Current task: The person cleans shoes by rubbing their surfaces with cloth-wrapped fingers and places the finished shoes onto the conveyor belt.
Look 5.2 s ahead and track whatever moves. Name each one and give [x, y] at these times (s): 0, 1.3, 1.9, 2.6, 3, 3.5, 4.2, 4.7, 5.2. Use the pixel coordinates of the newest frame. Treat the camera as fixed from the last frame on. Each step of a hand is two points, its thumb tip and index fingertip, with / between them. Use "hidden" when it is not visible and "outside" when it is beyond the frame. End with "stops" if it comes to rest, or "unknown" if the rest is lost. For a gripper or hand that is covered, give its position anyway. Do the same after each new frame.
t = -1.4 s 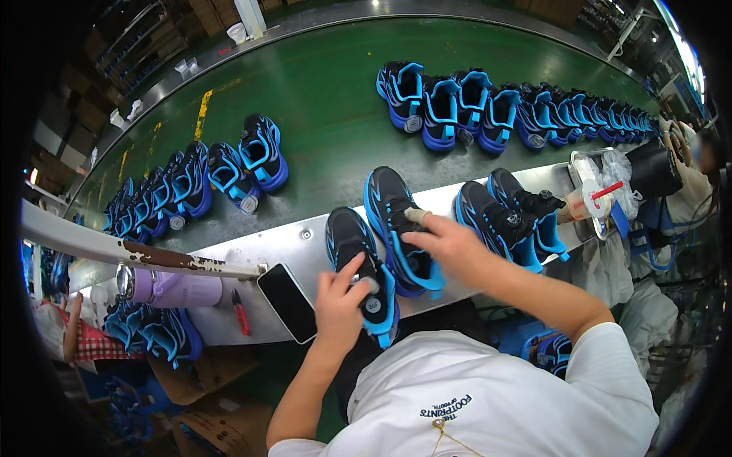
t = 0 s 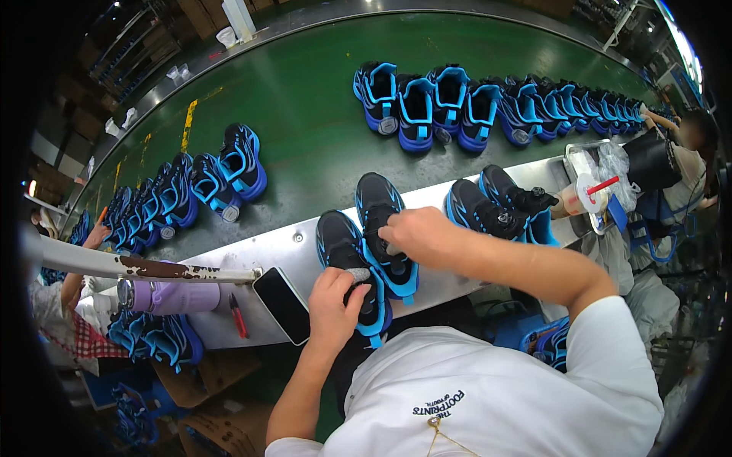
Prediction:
black and blue sneaker: [350, 270] [369, 262] [369, 262] [369, 262] [369, 262] [369, 262] [369, 262] [395, 275] [395, 273]
black and blue sneaker: [385, 234] [396, 218] [403, 213] [420, 222] [422, 219] [423, 220] [439, 231] stops
left hand: [367, 292]/[360, 282] [416, 258]/[425, 255] [427, 251]/[435, 252] [438, 263]/[445, 268] [442, 262]/[450, 267] [441, 261]/[451, 268] [438, 277]/[425, 269] [416, 275]/[404, 257] [419, 277]/[403, 252]
right hand: [399, 252]/[392, 242] [412, 245]/[397, 229] [421, 242]/[408, 233] [438, 254]/[421, 243] [440, 253]/[428, 243] [438, 252]/[425, 236] [434, 216]/[429, 201] [365, 238]/[353, 213] [365, 236]/[352, 214]

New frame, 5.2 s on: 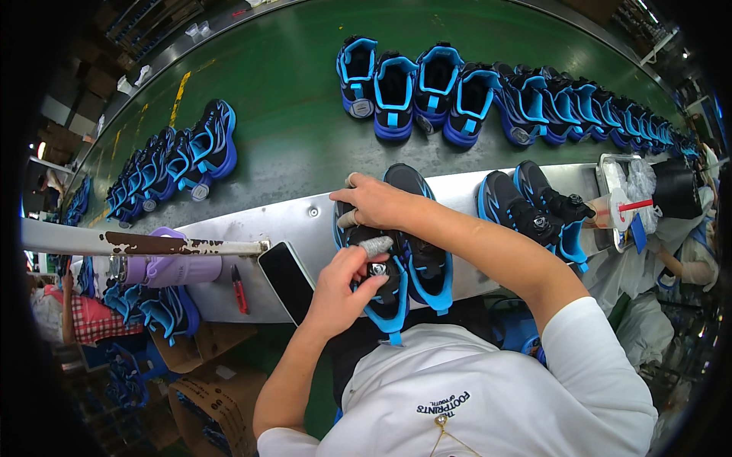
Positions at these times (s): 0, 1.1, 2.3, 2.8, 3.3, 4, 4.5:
black and blue sneaker: [373, 270] [372, 263] [243, 125] [252, 140] stops
black and blue sneaker: [421, 240] [421, 240] [286, 97] [272, 99] stops
black and blue sneaker: [357, 75] [357, 75] [357, 75] [367, 167] [397, 230] [398, 230] [382, 231]
black and blue sneaker: [393, 97] [393, 97] [386, 91] [422, 174] [449, 229] [459, 230] [468, 228]
left hand: [392, 287]/[378, 254] [380, 285]/[386, 253] [294, 114]/[288, 99] [371, 204]/[362, 195] [372, 252]/[360, 231] [371, 256]/[383, 243] [381, 256]/[389, 246]
right hand: [344, 225]/[333, 197] [349, 216]/[337, 194] [388, 134]/[393, 111] [438, 215]/[436, 204] [452, 241]/[436, 209] [460, 256]/[444, 241] [448, 252]/[437, 239]

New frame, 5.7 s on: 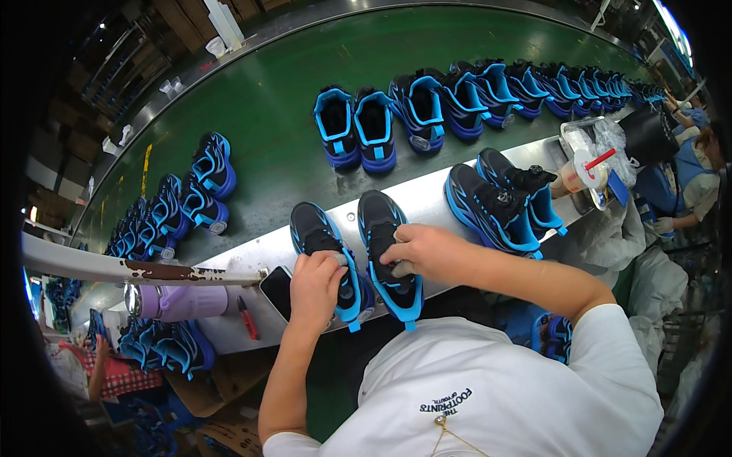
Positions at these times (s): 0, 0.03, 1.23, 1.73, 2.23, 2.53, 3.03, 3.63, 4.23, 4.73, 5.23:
black and blue sneaker: [326, 256] [327, 255] [351, 252] [351, 252] [351, 252] [351, 252] [351, 252] [351, 252] [351, 252] [351, 252] [382, 249]
black and blue sneaker: [389, 254] [390, 252] [409, 246] [412, 234] [418, 231] [419, 228] [423, 231] [436, 245] [440, 242] [451, 234] [460, 236]
left hand: [343, 271]/[341, 263] [346, 271]/[344, 263] [419, 293]/[426, 287] [429, 279]/[441, 279] [435, 279]/[445, 275] [436, 277]/[447, 276] [445, 276]/[456, 278] [456, 247]/[422, 253] [461, 266]/[436, 254] [468, 281]/[476, 277] [404, 248]/[394, 233]
right hand: [398, 275]/[383, 257] [398, 274]/[385, 257] [422, 273]/[415, 254] [423, 267]/[385, 255] [428, 267]/[389, 260] [432, 265]/[393, 258] [440, 268]/[400, 256] [444, 275]/[431, 224] [454, 272]/[434, 223] [466, 266]/[449, 246] [425, 216]/[411, 191]

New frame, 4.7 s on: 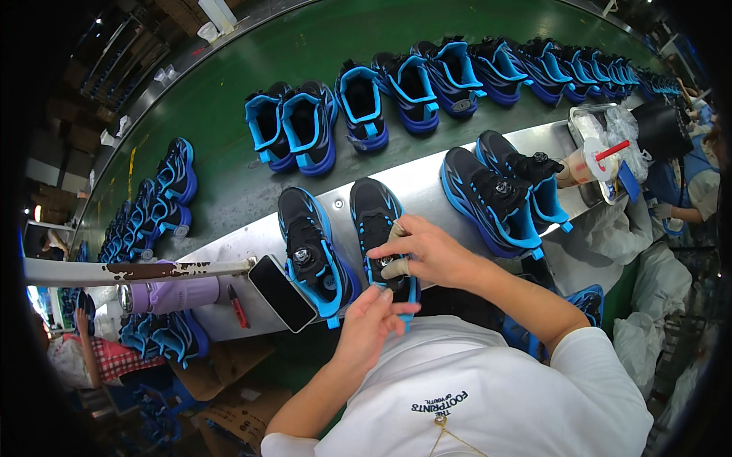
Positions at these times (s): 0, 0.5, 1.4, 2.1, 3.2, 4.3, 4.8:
black and blue sneaker: [311, 251] [324, 248] [337, 257] [331, 239] [338, 229] [339, 219] [348, 224]
black and blue sneaker: [381, 240] [399, 209] stops
left hand: [389, 290]/[402, 285] [326, 257]/[317, 243] [335, 259]/[318, 239] [324, 283]/[339, 280] [344, 249]/[355, 251] [356, 250]/[370, 247] [364, 229]/[339, 236]
right hand: [390, 274]/[372, 255] [349, 225]/[338, 200] [298, 222]/[288, 197] [313, 215]/[302, 208] [316, 210]/[305, 205] [343, 222]/[323, 205] [359, 251]/[338, 208]

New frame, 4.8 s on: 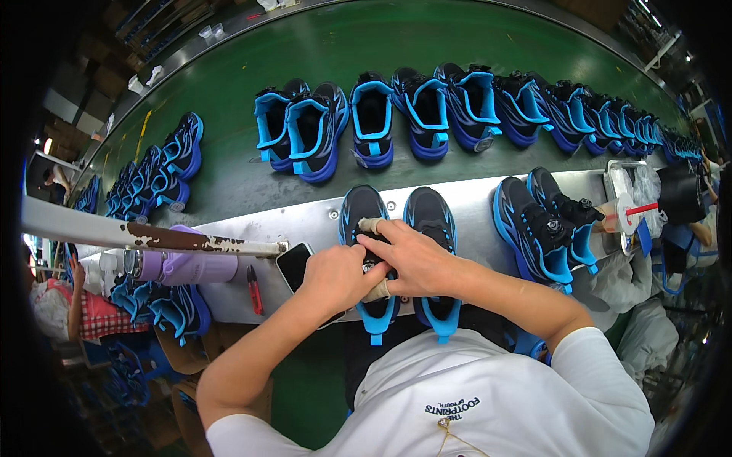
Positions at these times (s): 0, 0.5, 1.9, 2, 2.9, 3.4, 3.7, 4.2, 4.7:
black and blue sneaker: [369, 256] [371, 252] [375, 244] [375, 246] [384, 103] [368, 95] stops
black and blue sneaker: [432, 258] [432, 258] [432, 258] [432, 258] [441, 117] [418, 103] stops
black and blue sneaker: [277, 126] [277, 126] [277, 126] [277, 126] [277, 126] [264, 115] [272, 135] [326, 184] [408, 261]
black and blue sneaker: [317, 133] [317, 133] [317, 133] [317, 133] [317, 133] [317, 133] [318, 124] [406, 164] [476, 255]
black and blue sneaker: [372, 120] [372, 120] [372, 120] [372, 120] [506, 81] [499, 78] stops
black and blue sneaker: [423, 114] [423, 114] [423, 114] [423, 114] [543, 95] stops
left hand: [387, 267]/[357, 267] [378, 259]/[357, 260] [372, 294]/[384, 289] [372, 297]/[382, 290] [424, 172]/[424, 145] [269, 157]/[264, 146] [285, 156]/[286, 159] [339, 192]/[334, 193] [403, 297]/[382, 279]
right hand: [376, 290]/[362, 236] [378, 282]/[365, 232] [389, 270]/[379, 253] [385, 268]/[377, 247] [531, 122]/[525, 100] [330, 166]/[320, 149] [329, 178]/[319, 154] [399, 188]/[389, 175] [510, 276]/[501, 239]

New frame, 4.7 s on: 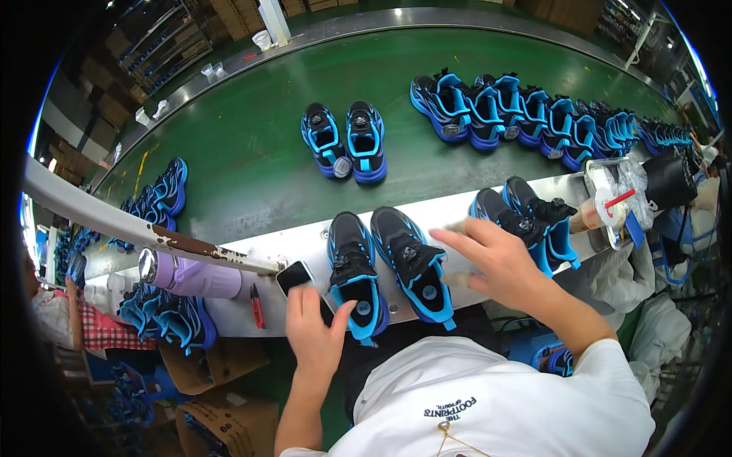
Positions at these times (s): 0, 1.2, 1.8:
black and blue sneaker: [356, 274] [368, 278] [369, 283]
left hand: [354, 307]/[332, 290] [383, 296]/[375, 275] [382, 301]/[374, 281]
right hand: [451, 283]/[431, 247] [423, 280]/[410, 262] [434, 279]/[425, 261]

